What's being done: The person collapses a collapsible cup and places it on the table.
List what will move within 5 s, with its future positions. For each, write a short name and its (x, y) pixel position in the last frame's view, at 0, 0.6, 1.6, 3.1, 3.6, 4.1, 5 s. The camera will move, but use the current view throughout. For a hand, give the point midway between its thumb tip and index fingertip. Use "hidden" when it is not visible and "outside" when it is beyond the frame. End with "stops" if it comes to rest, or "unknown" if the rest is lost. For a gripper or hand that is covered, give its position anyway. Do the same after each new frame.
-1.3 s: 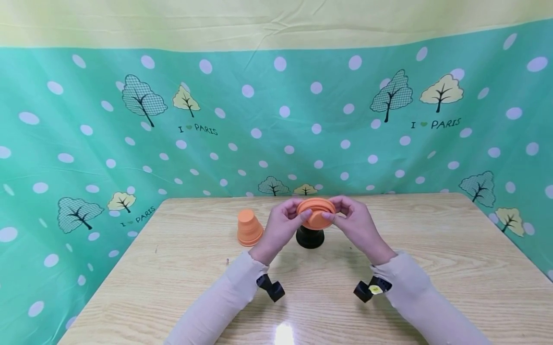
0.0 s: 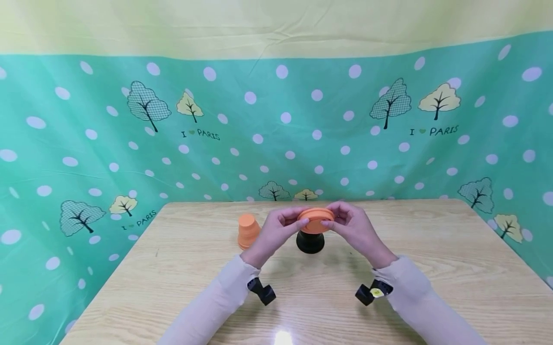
orange collapsible silicone cup: (315, 220) (311, 221) (315, 224) (333, 227) (350, 235) (359, 235) (361, 238)
right hand: (319, 219) (321, 212) (318, 213) (333, 226) (350, 233) (358, 234) (363, 240)

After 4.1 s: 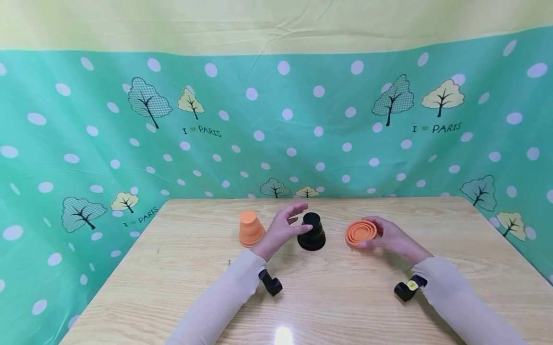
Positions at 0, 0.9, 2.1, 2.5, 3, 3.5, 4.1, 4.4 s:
right hand: (359, 232) (364, 238) (339, 230) (327, 227) (324, 228) (327, 229) (326, 229) (323, 235)

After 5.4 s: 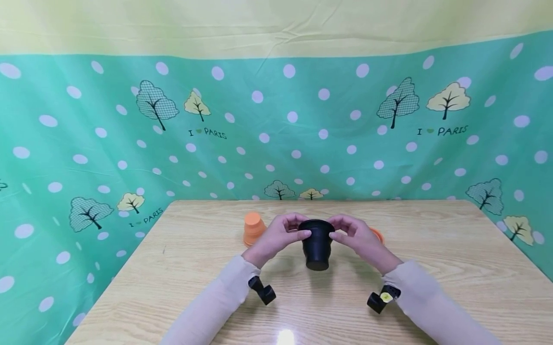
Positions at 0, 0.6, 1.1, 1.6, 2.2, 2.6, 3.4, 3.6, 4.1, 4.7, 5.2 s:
black collapsible silicone cup: (317, 243) (318, 242) (324, 235) (321, 231) (320, 241) (319, 242) (324, 233) (324, 234) (320, 237) (320, 244) (323, 233)

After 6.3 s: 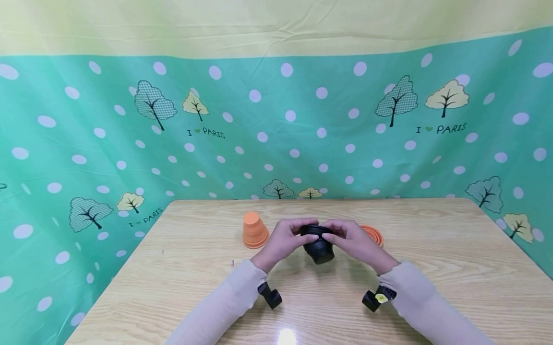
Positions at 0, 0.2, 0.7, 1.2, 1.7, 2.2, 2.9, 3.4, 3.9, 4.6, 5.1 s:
right hand: (317, 234) (321, 230) (326, 222) (323, 225) (317, 232) (323, 225) (325, 224) (320, 227) (316, 236) (323, 227) (321, 227)

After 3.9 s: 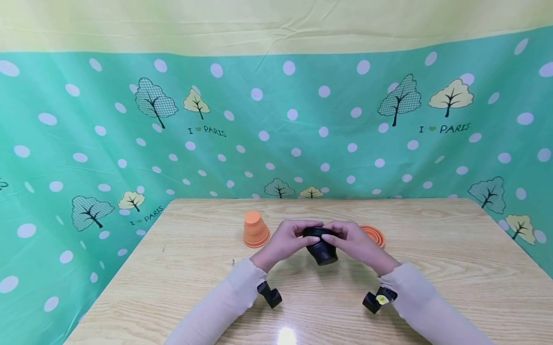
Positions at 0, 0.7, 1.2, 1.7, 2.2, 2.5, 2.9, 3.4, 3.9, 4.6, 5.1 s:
black collapsible silicone cup: (321, 245) (323, 235) (319, 236) (319, 236) (319, 236) (320, 235) (320, 232) (320, 233) (324, 225) (321, 221) (322, 236)
left hand: (319, 232) (315, 225) (313, 226) (315, 227) (315, 229) (314, 228) (316, 229) (315, 230) (315, 218) (314, 213) (320, 223)
right hand: (318, 236) (325, 227) (322, 227) (322, 226) (322, 226) (323, 225) (323, 227) (323, 230) (329, 221) (329, 219) (320, 234)

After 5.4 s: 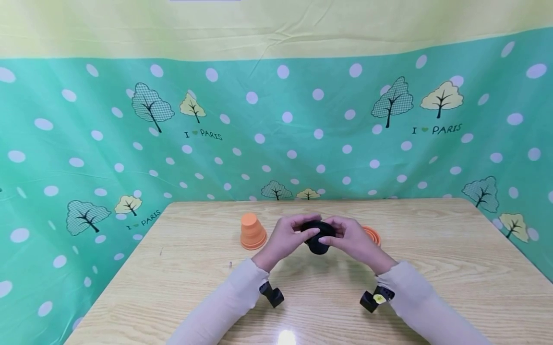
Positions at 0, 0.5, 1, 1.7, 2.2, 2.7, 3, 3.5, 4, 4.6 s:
black collapsible silicone cup: (317, 237) (321, 226) (319, 227) (318, 235) (319, 226) (319, 228) (318, 237) (318, 234) (319, 227) (319, 235)
right hand: (316, 236) (323, 225) (321, 227) (318, 233) (322, 225) (320, 227) (318, 232) (320, 231) (323, 224) (319, 229)

